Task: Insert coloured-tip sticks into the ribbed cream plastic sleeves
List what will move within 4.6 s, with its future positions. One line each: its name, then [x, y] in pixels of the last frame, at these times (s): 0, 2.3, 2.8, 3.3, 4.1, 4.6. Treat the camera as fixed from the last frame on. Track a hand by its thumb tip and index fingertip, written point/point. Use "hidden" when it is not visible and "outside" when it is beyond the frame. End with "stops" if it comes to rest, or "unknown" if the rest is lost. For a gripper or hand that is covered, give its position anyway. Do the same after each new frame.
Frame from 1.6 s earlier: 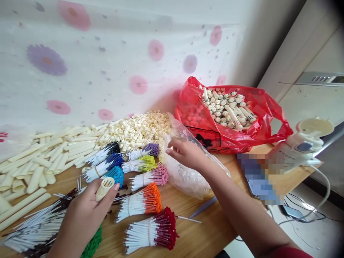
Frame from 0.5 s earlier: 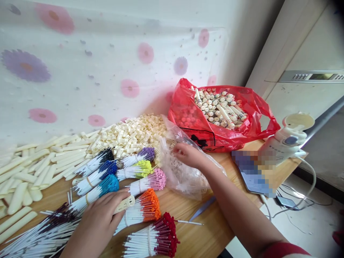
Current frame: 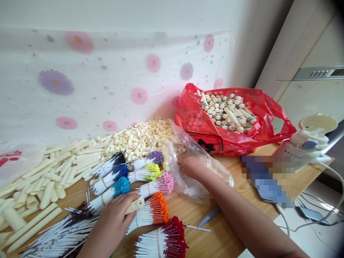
left hand: [134, 206]/[139, 196] [125, 195]/[119, 180] [128, 198]/[126, 187] [128, 197]/[127, 194] stops

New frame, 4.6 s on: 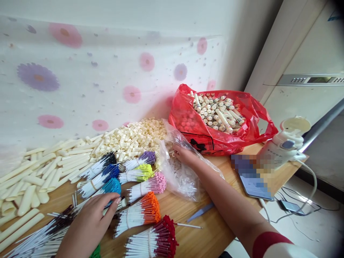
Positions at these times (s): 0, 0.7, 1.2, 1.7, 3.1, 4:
small cream plastic piece: hidden hidden hidden [171, 166] [151, 204] hidden
left hand: [120, 201]/[118, 198] [121, 201]/[120, 198] [121, 202]/[120, 199] [114, 208]/[118, 201] [131, 230]/[137, 230] [137, 215]/[139, 209]
right hand: [173, 154]/[173, 151] [182, 157]/[173, 154] [171, 172]/[172, 170] [164, 175]/[163, 174] [138, 219]/[144, 224] [159, 181]/[157, 178]

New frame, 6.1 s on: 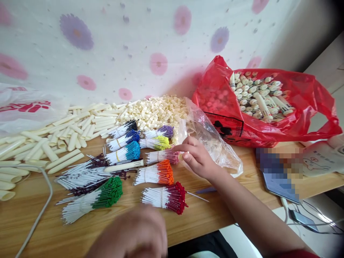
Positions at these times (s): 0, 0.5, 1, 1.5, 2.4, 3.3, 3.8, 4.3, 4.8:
small cream plastic piece: [182, 153] [174, 149] [172, 153] [172, 154] [172, 155] [173, 156] [172, 160] stops
left hand: [158, 212]/[163, 218] [160, 155]/[159, 156] [164, 156]/[167, 151] [162, 154]/[168, 151] [164, 157]/[167, 159] [167, 159]/[169, 156] [167, 160]/[163, 170] [167, 163]/[168, 164] [164, 162]/[167, 162]
right hand: [185, 155]/[172, 151] [179, 153]/[179, 150] [175, 156]/[176, 153] [175, 155]/[176, 153] [176, 156]/[175, 157] [178, 158]/[175, 157] [178, 160]/[174, 159] [176, 157]/[176, 161] [175, 158]/[178, 163]

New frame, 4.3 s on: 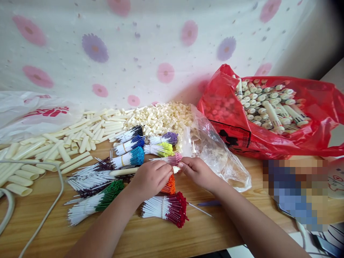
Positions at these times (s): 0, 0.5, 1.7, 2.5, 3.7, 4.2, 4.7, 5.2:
ribbed cream plastic sleeve: [125, 171] [125, 171] [125, 171] [138, 170] [138, 157] [139, 160] [110, 146] [114, 155]
small cream plastic piece: [176, 169] [174, 168] [174, 166] [195, 149] hidden hidden hidden hidden
left hand: [170, 172]/[171, 172] [167, 170]/[170, 169] [167, 167]/[172, 166] [141, 159]/[143, 158] [137, 159]/[140, 152] [147, 158]/[138, 162] [116, 146]/[112, 147] [117, 157]/[116, 155]
right hand: [179, 165]/[178, 169] [178, 166]/[181, 172] [177, 165]/[178, 174] [198, 151]/[206, 158] [200, 142]/[193, 139] [193, 155]/[194, 152] [197, 160]/[190, 157] [192, 159]/[190, 158]

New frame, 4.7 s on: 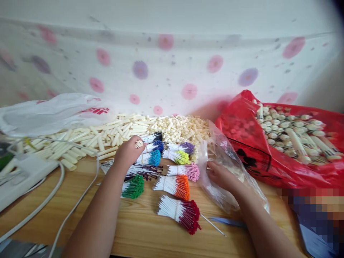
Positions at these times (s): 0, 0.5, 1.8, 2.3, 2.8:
ribbed cream plastic sleeve: [139, 144] [136, 152] [169, 213] stops
white stick with dark red tip: hidden hidden hidden [192, 213] [203, 220]
left hand: [146, 145]/[141, 145] [143, 154]/[141, 153] [170, 214]/[176, 194] [170, 212]/[173, 193] [168, 211]/[173, 191]
right hand: [212, 172]/[205, 169] [208, 171]/[205, 169] [210, 223]/[206, 231] [211, 230]/[203, 230] [239, 238]/[226, 231]

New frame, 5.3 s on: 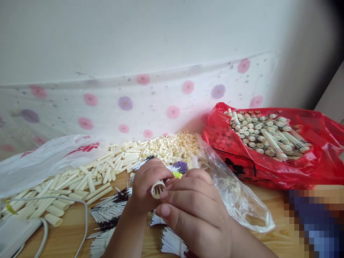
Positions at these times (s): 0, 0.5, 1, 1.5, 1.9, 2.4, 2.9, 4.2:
ribbed cream plastic sleeve: hidden [162, 189] [162, 193] [166, 189] [165, 182] [159, 189] [160, 192] [158, 193]
right hand: [170, 216]/[160, 219] [162, 206]/[165, 196] [160, 220]/[161, 197] [169, 204]/[170, 199] [170, 197]/[168, 199] [162, 206]/[163, 205] [168, 206]/[163, 213] [167, 201]/[158, 201]

